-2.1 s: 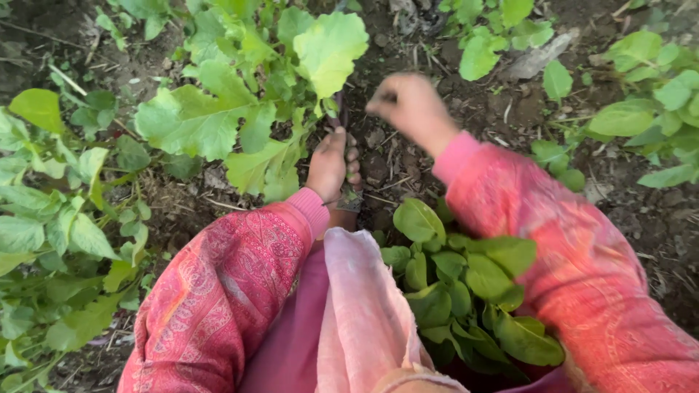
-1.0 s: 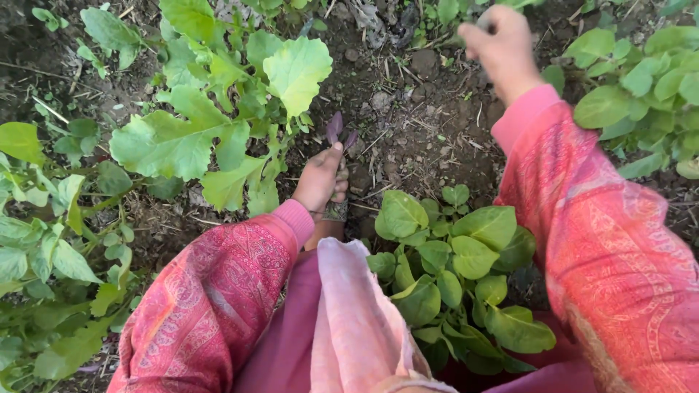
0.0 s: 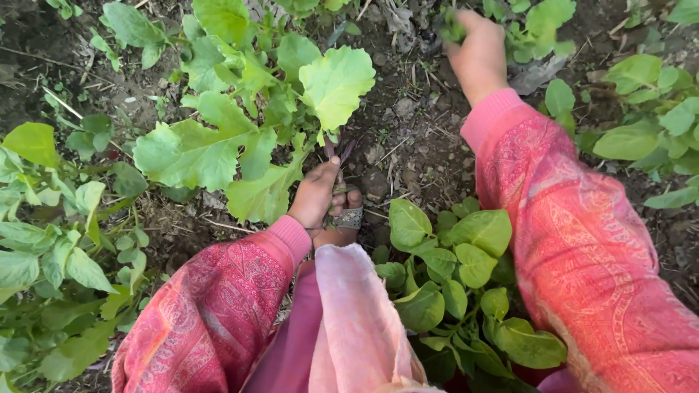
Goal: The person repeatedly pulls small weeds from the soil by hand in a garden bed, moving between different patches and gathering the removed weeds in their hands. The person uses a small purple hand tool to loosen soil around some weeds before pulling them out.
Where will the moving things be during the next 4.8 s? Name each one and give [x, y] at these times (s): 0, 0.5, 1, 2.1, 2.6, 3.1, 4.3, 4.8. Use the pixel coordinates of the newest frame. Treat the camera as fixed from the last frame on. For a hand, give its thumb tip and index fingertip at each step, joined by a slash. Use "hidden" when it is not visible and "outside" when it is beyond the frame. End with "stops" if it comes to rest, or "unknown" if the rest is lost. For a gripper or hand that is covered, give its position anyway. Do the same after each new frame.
small green weed: [449, 27] [447, 38] [426, 82] hidden hidden hidden hidden hidden
right hand: [446, 45]/[450, 9] [452, 45]/[443, 29] [417, 87]/[412, 85] [406, 32]/[421, 30] [418, 50]/[424, 60] [390, 108]/[393, 104] [390, 147]/[385, 138] [388, 139]/[381, 135]

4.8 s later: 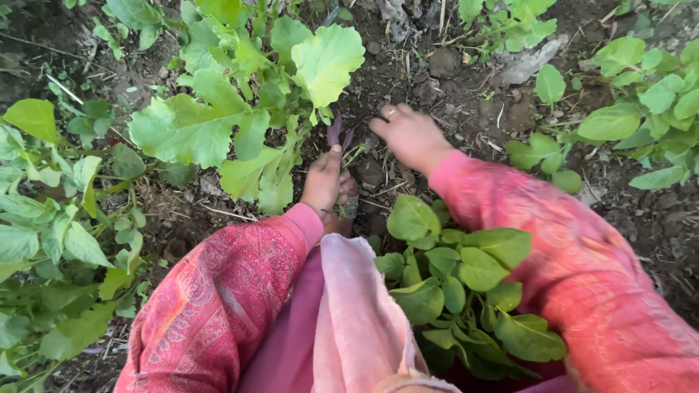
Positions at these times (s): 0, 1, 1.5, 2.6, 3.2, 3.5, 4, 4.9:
bunch of weeds with purple leaves: [339, 140] [344, 141] [359, 148] [363, 155] [362, 156] [356, 148] [364, 118] [376, 114]
leafy potato plant: [647, 102] [647, 102] [647, 102] [647, 102] [647, 102] [647, 102] [647, 102] [639, 145]
left hand: [335, 148]/[346, 163] [338, 141]/[355, 162] [350, 144]/[363, 168] [352, 152]/[348, 177] [351, 151]/[347, 177] [347, 142]/[352, 170] [360, 120]/[364, 142] [366, 117]/[367, 140]
right hand: [388, 128]/[381, 124] [367, 154]/[368, 145] [405, 103]/[405, 86] [454, 65]/[468, 60] [427, 68]/[424, 57] [402, 99]/[404, 93] [457, 111]/[457, 108] outside/[637, 91]

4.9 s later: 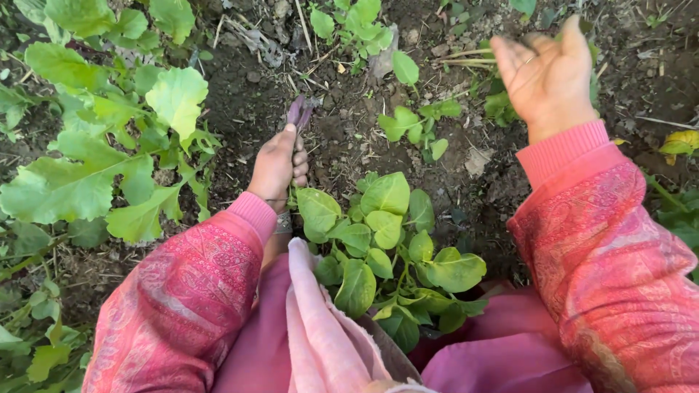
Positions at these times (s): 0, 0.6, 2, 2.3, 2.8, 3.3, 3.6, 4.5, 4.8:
bunch of weeds with purple leaves: [298, 120] [262, 142] [257, 157] [261, 157] [271, 154] [309, 120] [312, 121] [306, 135] [296, 135]
leafy potato plant: [513, 82] [547, 71] [562, 74] [535, 73] [532, 88] stops
left hand: [291, 125]/[298, 147] [257, 148]/[266, 169] [253, 161]/[263, 180] [258, 162]/[267, 180] [267, 160]/[277, 177] [300, 133]/[317, 148] [312, 133]/[326, 143] [313, 145]/[319, 149] [305, 143]/[313, 152]
right hand: [576, 12]/[529, 32] [436, 59]/[464, 64] [446, 33]/[459, 37] [413, 43]/[419, 42] [359, 126]/[364, 126] [313, 157]/[312, 149] [324, 166]/[323, 161] [330, 190]/[315, 176] [390, 130]/[380, 123]

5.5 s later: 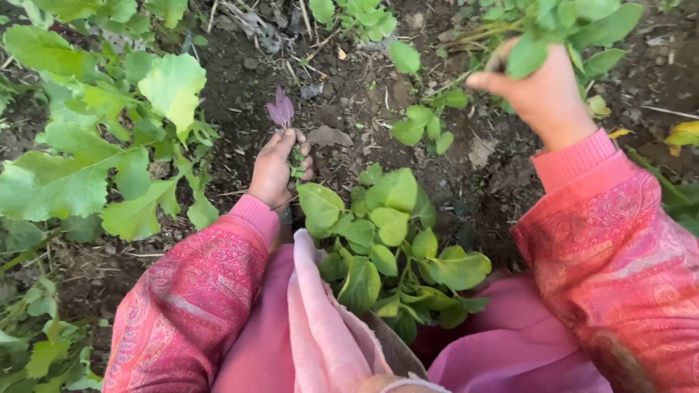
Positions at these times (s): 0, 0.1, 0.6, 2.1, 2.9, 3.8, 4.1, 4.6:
bunch of weeds with purple leaves: [284, 120] [285, 121] [286, 121] [485, 133] [427, 34] [447, 118] [353, 53] [418, 62]
leafy potato plant: [562, 31] [551, 36] [528, 52] [546, 37] [373, 16] [476, 53] [488, 83] [412, 201]
left hand: [294, 130]/[300, 139] [294, 133]/[300, 142] [294, 135]/[299, 144] [475, 143]/[469, 147] [423, 53]/[425, 22] [428, 116]/[420, 129] [346, 72]/[345, 80] [413, 55]/[418, 60]
right hand: [471, 77]/[493, 79] [483, 95]/[499, 103] [451, 106]/[467, 94] [527, 141]/[520, 132] [505, 108]/[507, 100] [537, 46]/[524, 31] [544, 17]/[514, 21] [494, 114]/[488, 102]

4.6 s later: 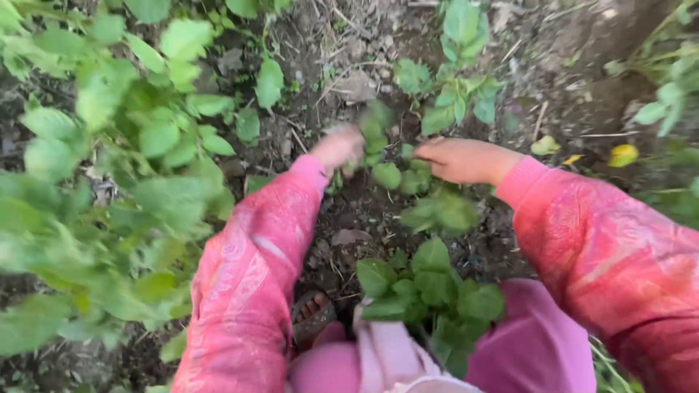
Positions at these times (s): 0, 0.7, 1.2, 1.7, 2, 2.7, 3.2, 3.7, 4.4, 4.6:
bunch of weeds with purple leaves: [358, 140] [372, 96] [336, 177] [417, 133] [414, 179] [381, 181] [269, 219] [258, 233] [256, 235] [260, 249]
left hand: [351, 136]/[357, 139] [366, 116]/[364, 88] [328, 192]/[330, 190] [401, 151]/[413, 143] [396, 199]/[414, 187] [379, 214]/[377, 172] [290, 230]/[270, 199] [271, 242]/[263, 218] [268, 243]/[261, 222] [266, 248]/[262, 246]
right hand: [425, 170]/[419, 159] [412, 103]/[415, 86] [411, 196]/[403, 159] [453, 161]/[440, 160] [432, 124]/[421, 120] [355, 135]/[362, 129] [334, 126]/[332, 124] [270, 149]/[268, 139] [251, 163]/[253, 152] [247, 159]/[249, 159]

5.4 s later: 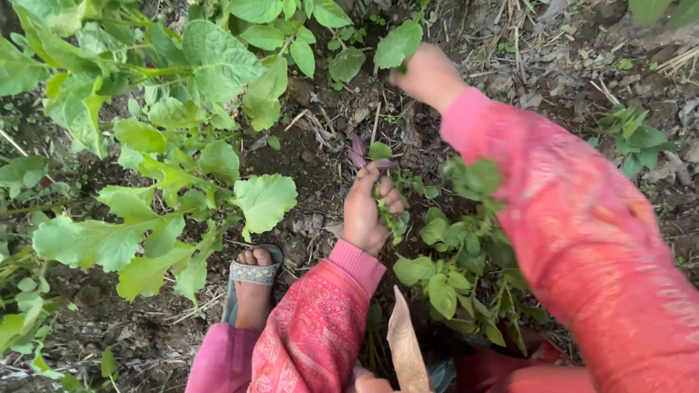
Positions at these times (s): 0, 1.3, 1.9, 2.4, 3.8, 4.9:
bunch of weeds with purple leaves: [371, 172] [389, 157] [390, 156] [393, 155] [394, 159] [402, 162]
small green weed sprig: hidden hidden hidden outside [518, 32] [413, 194]
left hand: [375, 172]/[386, 164] [389, 152]/[398, 164] [389, 154]/[397, 165] [394, 153]/[402, 164] [394, 156]/[401, 168] [400, 146]/[407, 155]
right hand: [392, 80]/[402, 79] [505, 64]/[513, 50] outside outside [496, 39]/[494, 44] [511, 70]/[516, 58]

